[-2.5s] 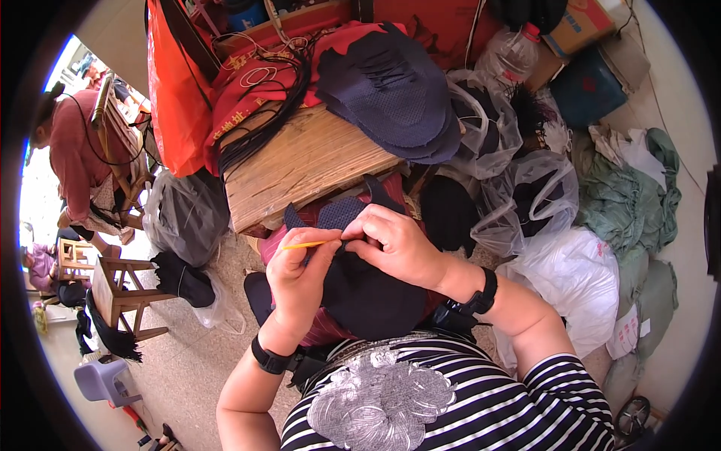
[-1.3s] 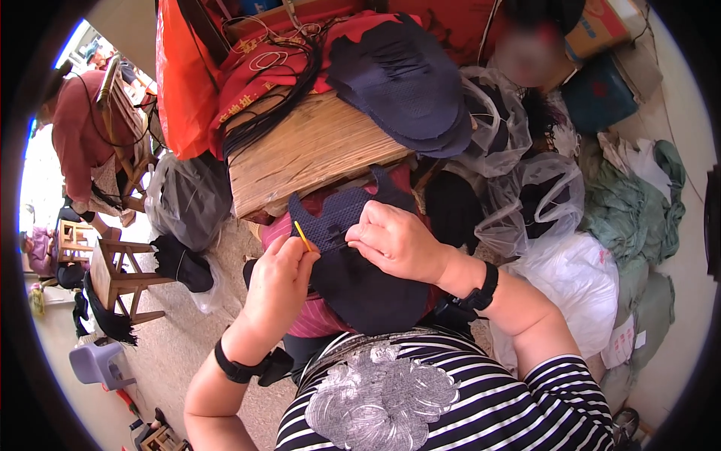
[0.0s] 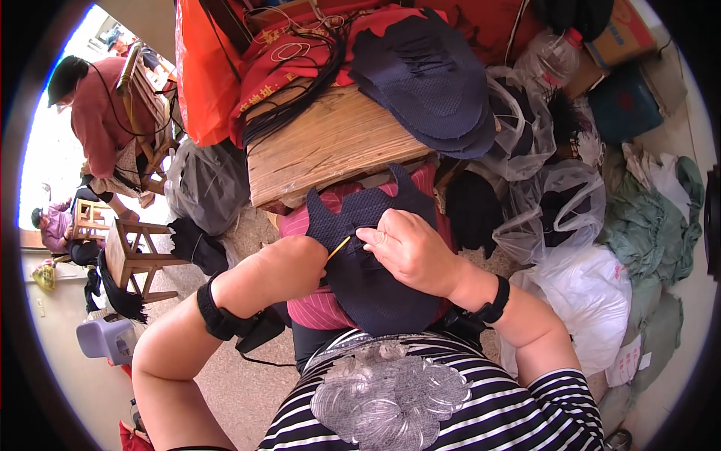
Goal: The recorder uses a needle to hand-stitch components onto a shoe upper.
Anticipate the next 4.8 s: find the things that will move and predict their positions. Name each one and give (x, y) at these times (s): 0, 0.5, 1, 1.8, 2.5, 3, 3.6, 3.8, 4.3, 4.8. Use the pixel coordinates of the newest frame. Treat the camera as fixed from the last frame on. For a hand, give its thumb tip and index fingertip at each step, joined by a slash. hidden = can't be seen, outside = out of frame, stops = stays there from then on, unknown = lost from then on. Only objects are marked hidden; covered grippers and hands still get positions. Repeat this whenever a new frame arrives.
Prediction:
yellow plastic needle: (336, 251) (334, 250) (340, 242) (357, 237) (356, 243) (377, 237) (398, 241) (402, 245) (430, 256) (441, 223)
navy shoe upper with black laces: (372, 262) (372, 261) (376, 261) (384, 261) (380, 265) (393, 263) (393, 262) (393, 265) (392, 260) (392, 256)
left hand: (320, 277)/(308, 273) (315, 273)/(307, 269) (304, 258)/(313, 252) (343, 250)/(343, 241) (341, 220)/(348, 214) (360, 218)/(362, 210) (362, 221)/(361, 224) (364, 223)/(362, 227) (357, 218)/(355, 217) (349, 228)/(344, 220)
right hand: (374, 248)/(361, 233) (371, 250)/(364, 237) (376, 249)/(369, 234) (379, 232)/(383, 227) (380, 241)/(392, 237) (391, 245)/(424, 238) (402, 256)/(431, 252) (408, 262)/(428, 257) (428, 272)/(459, 271) (438, 217)/(433, 235)

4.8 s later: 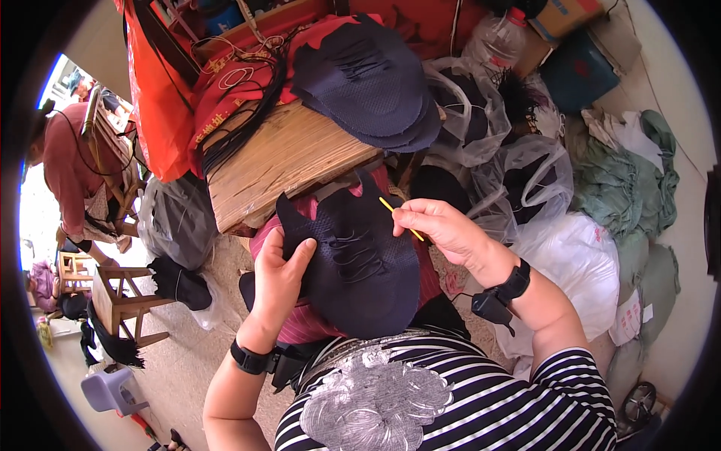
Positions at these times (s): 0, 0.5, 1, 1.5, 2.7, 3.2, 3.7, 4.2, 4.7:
yellow plastic needle: (401, 219) (388, 206) (378, 208) (374, 215) (389, 242) (416, 209) (381, 229) (383, 231) (396, 224)
left hand: (312, 238)/(307, 232) (310, 247)/(287, 220) (328, 248)/(326, 241) (330, 267)/(324, 263) (305, 232)/(307, 216) (300, 235)/(298, 218) (344, 271)/(339, 264) (329, 273)/(323, 267) (328, 273)/(319, 251)
right hand: (396, 213)/(395, 232) (387, 215)/(391, 224) (376, 219)/(380, 216) (372, 225)/(377, 218) (388, 246)/(391, 236) (401, 224)/(404, 213) (373, 250)/(372, 235) (372, 245)/(373, 238) (385, 240)/(389, 236)

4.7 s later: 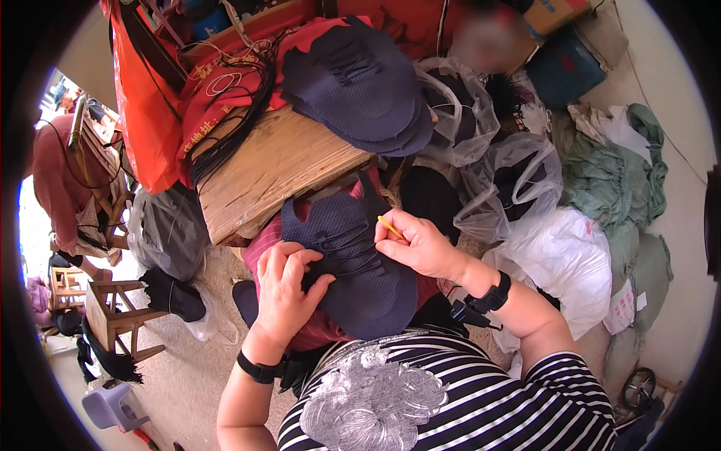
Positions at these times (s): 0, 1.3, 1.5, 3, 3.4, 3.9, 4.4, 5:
yellow plastic needle: (391, 228) (381, 194) (405, 45) (345, 257) (348, 252) (346, 253) (345, 253) (334, 253)
navy shoe upper with black laces: (355, 257) (331, 237) (330, 106) (353, 78) stops
navy shoe upper without laces: (244, 300) hidden hidden (275, 308) stops
left hand: (325, 280)/(315, 259) (247, 257)/(243, 252) (237, 268)/(236, 267) (282, 325)/(261, 329) (284, 318)/(263, 320) (273, 321)/(263, 321) (262, 322)/(260, 322) (265, 322)/(266, 320)
right hand: (381, 244)/(384, 240) (356, 208)/(333, 200) (383, 64)/(358, 63) (336, 259)/(342, 254) (339, 253)/(344, 251) (339, 256)/(343, 251) (339, 255)/(342, 252) (331, 254)/(332, 252)

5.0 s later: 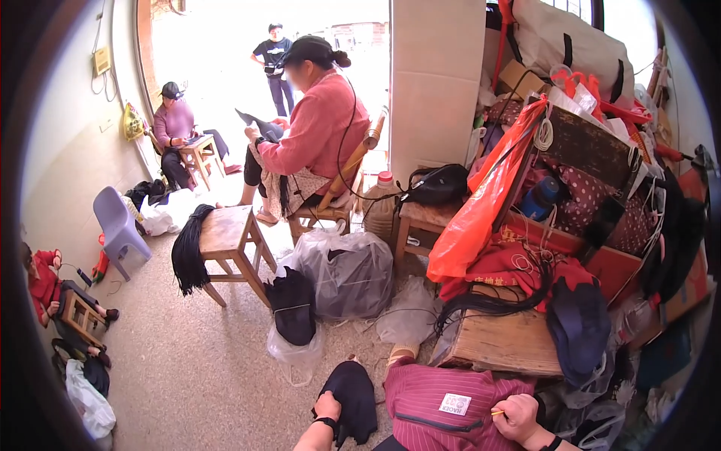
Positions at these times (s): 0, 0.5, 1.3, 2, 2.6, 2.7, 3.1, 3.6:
yellow plastic needle: (498, 413) (497, 413) (509, 410) (521, 427) outside outside (566, 412) (591, 400)
navy shoe upper without laces: (350, 398) (352, 399) (420, 423) (487, 414) (487, 427) stops
left hand: (331, 398)/(331, 397) (338, 382)/(338, 377) (418, 404)/(425, 405) (455, 438)/(469, 422) outside/(473, 428) (455, 449)/(476, 428) (459, 447)/(481, 427) (461, 448)/(484, 427)
right hand: (494, 412)/(498, 411) (492, 412)/(497, 411) (485, 423)/(504, 394) (510, 430)/(503, 431) outside outside (552, 419)/(531, 429) (584, 401)/(542, 415)

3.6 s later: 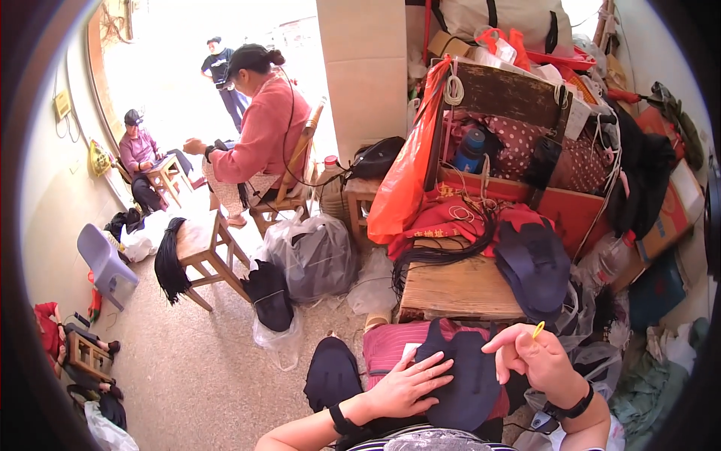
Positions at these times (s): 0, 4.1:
left hand: (435, 400)/(453, 377) (316, 347)/(326, 304)

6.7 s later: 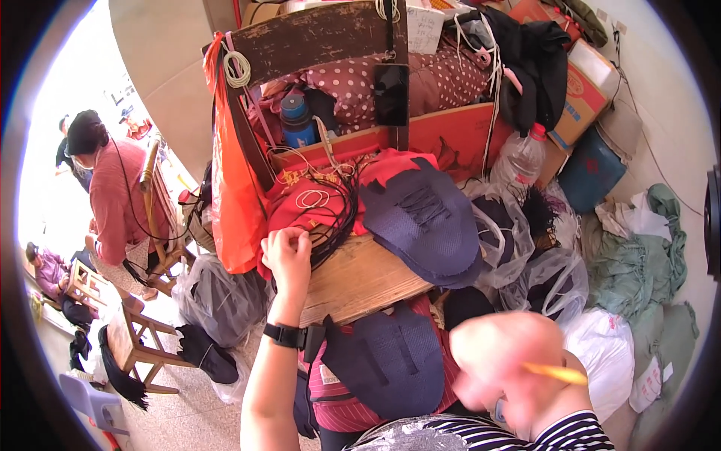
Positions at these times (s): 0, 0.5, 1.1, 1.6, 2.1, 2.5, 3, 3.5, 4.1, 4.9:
yellow plastic needle: (554, 373) (398, 340) (441, 333) (345, 251) (360, 339) (395, 383) (382, 411) (361, 355) (358, 361) (361, 365)
single black lace: (324, 221) (329, 349) (371, 385) (392, 379) (367, 395) (355, 361) (352, 348) (352, 363) (353, 368) (356, 372)
left hand: (301, 237)/(297, 237) (378, 378)/(386, 374) (383, 390)/(386, 384) (384, 414)/(407, 399) (364, 409)/(379, 386) (348, 372)/(358, 343) (336, 352)/(348, 342) (347, 358)/(350, 354) (350, 363)/(352, 359) (352, 366)/(356, 365)
right hand: (489, 391)/(472, 377) (379, 344)/(360, 356) (426, 344)/(405, 356) (331, 258)/(332, 264) (344, 346)/(352, 365) (378, 395)/(385, 404) (374, 419)/(380, 413) (364, 359)/(363, 372) (363, 367)/(360, 377) (364, 374)/(361, 379)

